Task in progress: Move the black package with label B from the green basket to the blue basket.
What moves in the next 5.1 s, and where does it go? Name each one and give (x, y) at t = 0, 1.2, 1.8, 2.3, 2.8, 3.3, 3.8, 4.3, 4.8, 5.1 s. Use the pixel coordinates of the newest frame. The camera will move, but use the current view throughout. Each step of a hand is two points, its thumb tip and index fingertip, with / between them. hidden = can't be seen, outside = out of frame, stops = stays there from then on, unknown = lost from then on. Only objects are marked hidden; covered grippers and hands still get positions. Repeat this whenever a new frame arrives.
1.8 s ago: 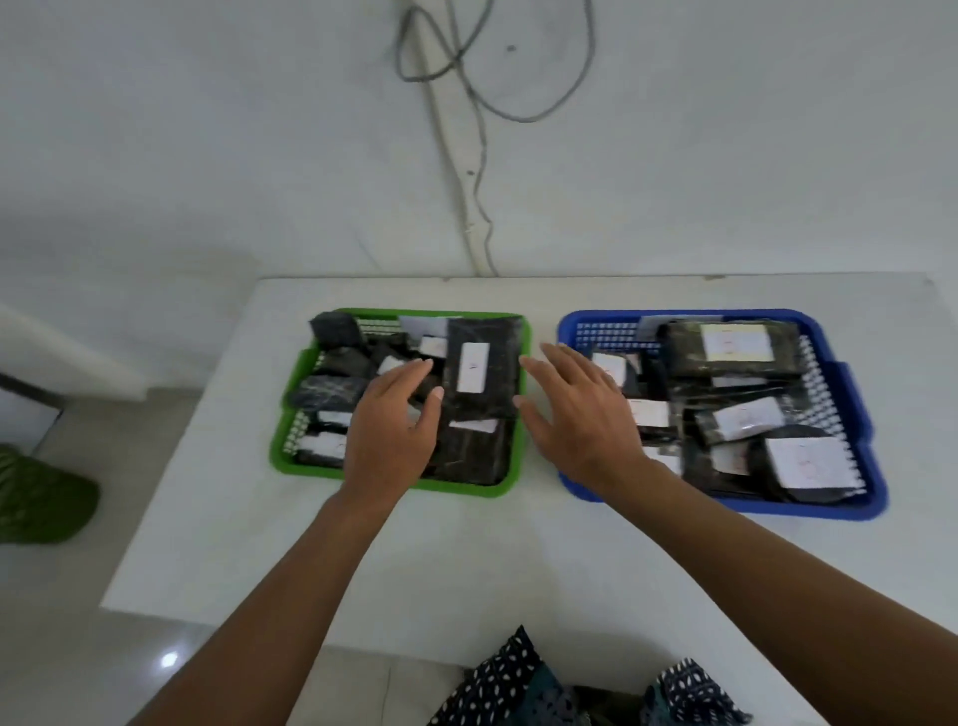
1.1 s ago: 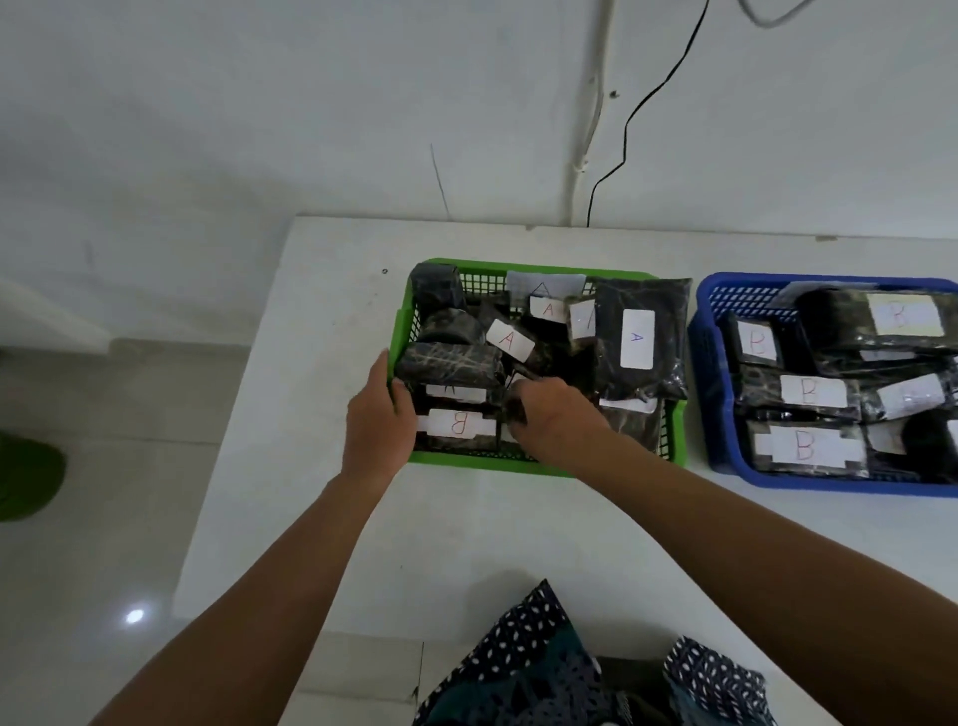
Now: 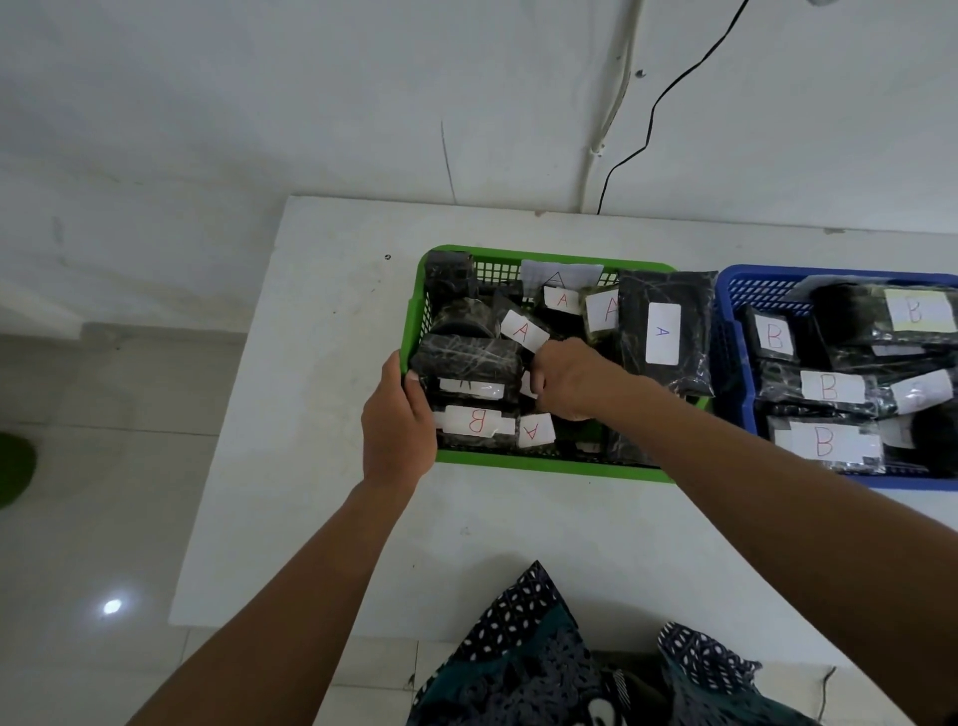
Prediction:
black package with long white B label: (474, 425) (474, 425) (474, 425) (474, 425) (474, 425) (474, 425) (455, 421) (514, 379) (909, 362) outside
black package with black-letter A label: (467, 364) (467, 364) (474, 367) (516, 345) (488, 411) (541, 368) (557, 364) stops
left hand: (406, 370)/(401, 350) (406, 371)/(398, 342) (404, 368)/(400, 342) (401, 366)/(405, 347) (405, 357)/(413, 353) (407, 349)/(417, 347) (410, 353)/(413, 388) (428, 345)/(409, 318) (801, 342)/(781, 289) (862, 381)/(829, 331)
right hand: (544, 398)/(542, 393) (550, 428)/(536, 399) (495, 363)/(485, 332) (547, 316)/(534, 304) (497, 380)/(500, 368) (547, 358)/(543, 335) (460, 423)/(466, 400) (519, 378)/(513, 336) (914, 359)/(929, 317) outside

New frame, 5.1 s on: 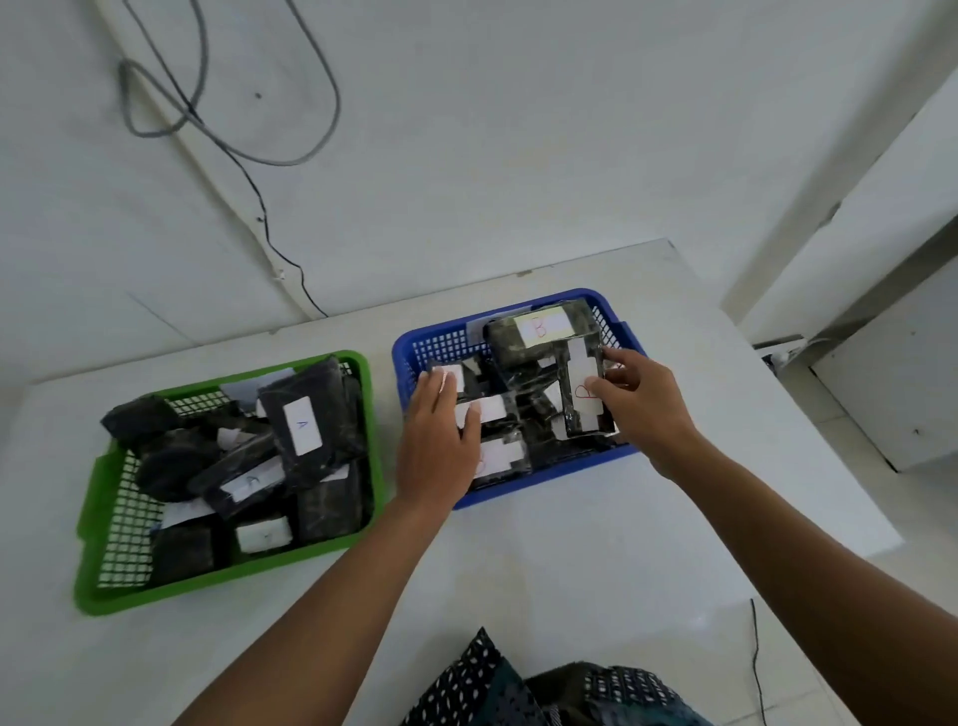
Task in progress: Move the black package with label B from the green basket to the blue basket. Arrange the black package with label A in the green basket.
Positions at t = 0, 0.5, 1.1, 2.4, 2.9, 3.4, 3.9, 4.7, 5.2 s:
black package with long white B label: (582, 386) (490, 352) (447, 378) stops
small black package with blue A label: (186, 551) (186, 551) (186, 551) (165, 556) (168, 555) (157, 535) (178, 555) (159, 540) (178, 552)
left hand: (470, 402)/(446, 370) (415, 386)/(394, 379) (406, 395)/(395, 383) (110, 551)/(88, 515) (98, 548)/(80, 514) (100, 526)/(81, 498) stops
right hand: (589, 380)/(595, 348) (486, 345)/(475, 329) (450, 375)/(435, 357) (177, 554)/(181, 531) (166, 557)/(191, 536) (179, 553)/(172, 518) (172, 528)/(214, 529) (188, 518)/(200, 503) (212, 524)/(227, 513)

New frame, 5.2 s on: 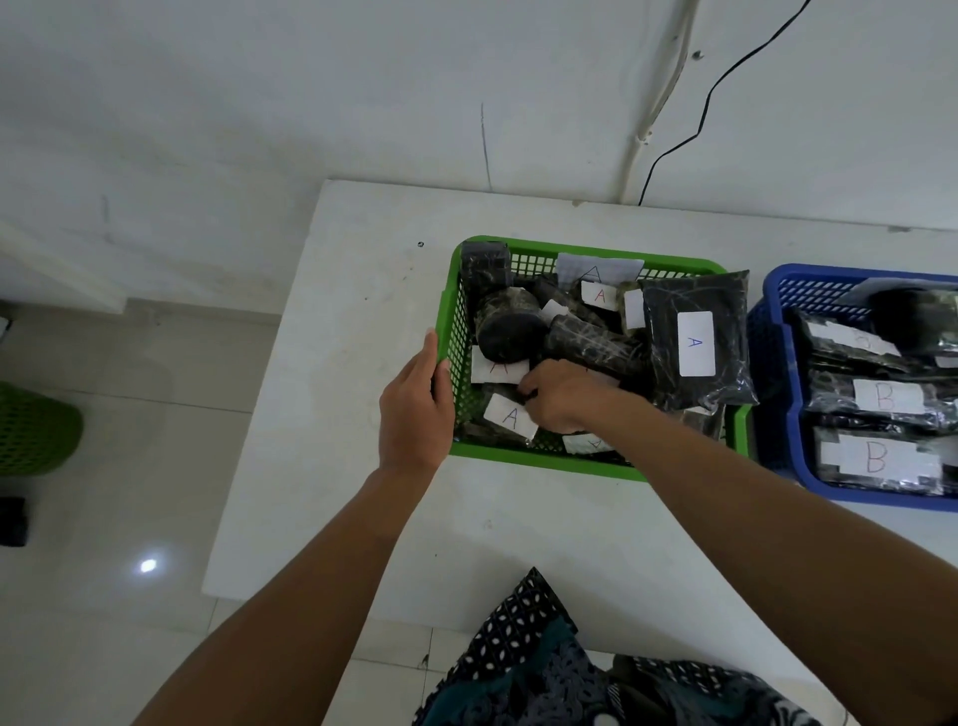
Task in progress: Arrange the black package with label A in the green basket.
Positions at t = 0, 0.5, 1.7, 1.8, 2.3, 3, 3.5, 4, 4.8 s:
round black package with red A label: (510, 325) (508, 323) (501, 407) (497, 407) (480, 404) stops
blocky black package with red A label: (485, 266) (485, 266) (485, 266) (485, 266) (485, 266) (489, 317) (505, 314) (509, 349) (509, 343)
left hand: (442, 362)/(428, 327) (443, 349)/(429, 314) (443, 319)/(441, 296) (442, 319)/(443, 296) (440, 321)/(445, 302) (441, 322)/(447, 304) (442, 320)/(447, 301) (442, 317)/(451, 309) (447, 286)/(451, 278)
right hand: (527, 400)/(524, 390) (493, 337)/(502, 336) (499, 400)/(476, 358) (506, 400)/(480, 361) (512, 260)/(526, 238) (486, 290)/(490, 296) (522, 327)/(510, 282) (532, 343)/(509, 314) (529, 293)/(531, 278)

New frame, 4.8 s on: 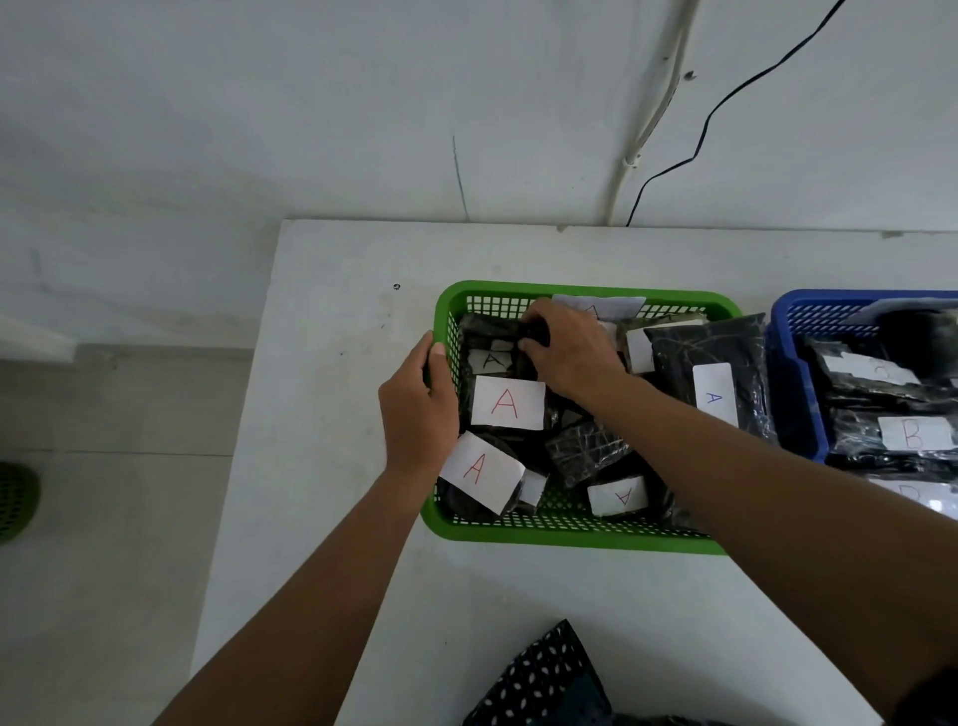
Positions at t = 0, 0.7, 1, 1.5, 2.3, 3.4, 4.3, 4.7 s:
black package with black-letter A label: (590, 448) (590, 448) (590, 448) (590, 448) (590, 448) (580, 372) (515, 341) (517, 352)
small narrow black package with red A label: hidden hidden (567, 382) (522, 351) (513, 370) hidden hidden hidden
left hand: (434, 347)/(436, 334) (431, 349)/(438, 338) (432, 347)/(439, 340) (432, 347)/(433, 335) (433, 344)/(436, 332) (460, 341)/(454, 309) (432, 352)/(452, 368) (431, 353)/(449, 380)
right hand: (523, 341)/(524, 323) (560, 338)/(543, 326) (552, 375)/(544, 357) (506, 328)/(496, 312) (545, 338)/(513, 324) (565, 332)/(562, 330) (519, 328)/(532, 298) (599, 480)/(583, 475)

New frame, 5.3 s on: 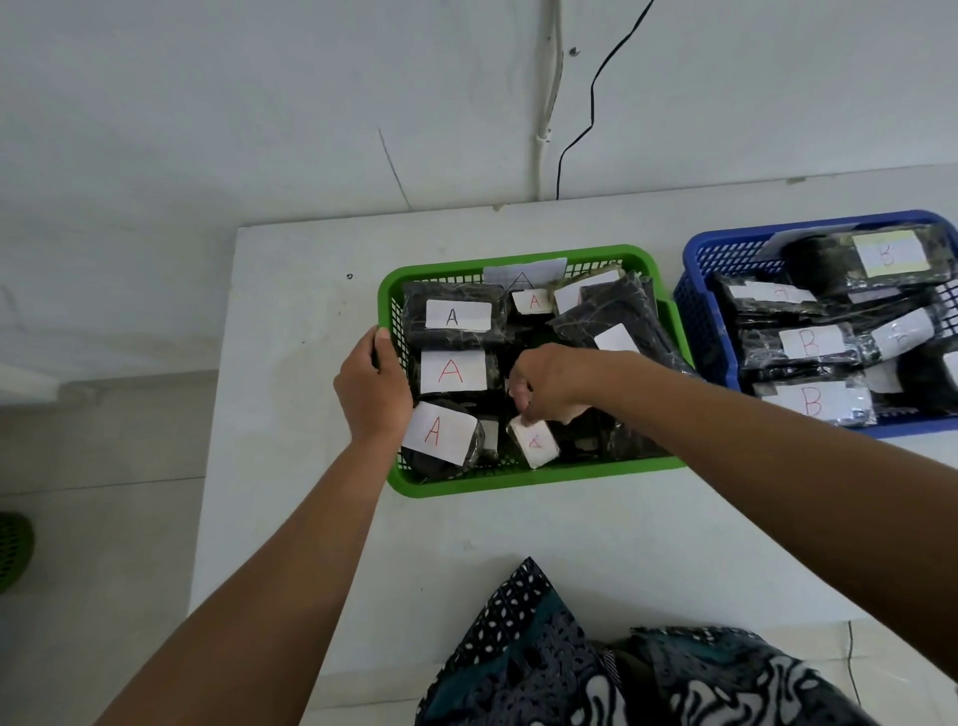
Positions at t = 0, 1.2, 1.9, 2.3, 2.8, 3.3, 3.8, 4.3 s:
flat black pouch with blue A label: (620, 335) (620, 335) (620, 335) (620, 335) (620, 335) (626, 352) (453, 390) (457, 400)
large long black package with red A label: (611, 394) (611, 394) (611, 394) (611, 394) (611, 394) (611, 394) (611, 394) (633, 353)
left hand: (376, 335)/(396, 357) (375, 332)/(398, 349) (375, 333)/(396, 344) (374, 331)/(390, 336) (374, 333)/(392, 340) (376, 338)/(397, 355) (383, 338)/(406, 350) (477, 278)/(466, 253)
right hand: (527, 418)/(527, 406) (527, 415)/(543, 411) (514, 326)/(521, 331) (524, 342)/(527, 333) (519, 358)/(518, 327) (580, 395)/(613, 313) (455, 434)/(420, 366) (584, 380)/(637, 310)

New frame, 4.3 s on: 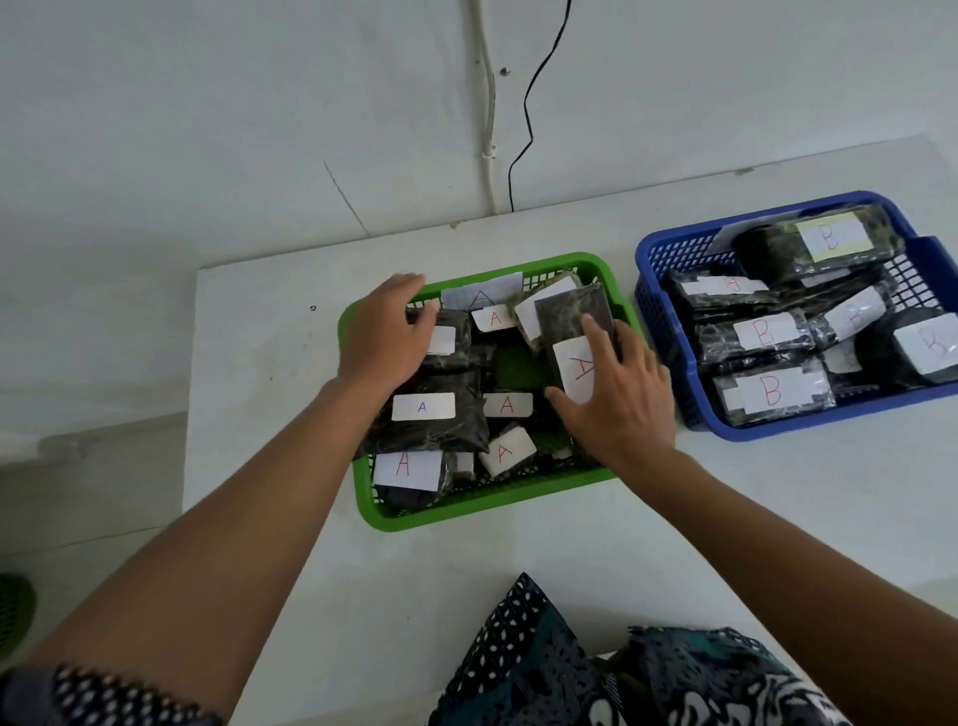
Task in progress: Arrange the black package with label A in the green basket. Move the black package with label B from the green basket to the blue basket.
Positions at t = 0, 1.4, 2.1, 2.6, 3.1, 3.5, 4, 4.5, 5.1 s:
small slim black package with B label: hidden (574, 454) (574, 454) (574, 454) (580, 465) (584, 475) (583, 430) (600, 434) (866, 326)
large long black package with red A label: (584, 364) (498, 310) (454, 349) (475, 352) stops
left hand: (431, 300)/(420, 276) (428, 297)/(441, 299) (444, 294)/(436, 296) (435, 259)/(422, 264) (516, 464)/(495, 438) (534, 517)/(515, 493) (538, 516)/(513, 494) (541, 515)/(518, 494) (741, 342)/(701, 306)
right hand: (548, 391)/(591, 317) (499, 354)/(491, 272) (474, 391)/(449, 333) (578, 430)/(562, 417) (589, 451)/(583, 437) (591, 472)/(588, 469) (597, 442)/(572, 403) (615, 450)/(586, 421) (870, 328)/(859, 303)

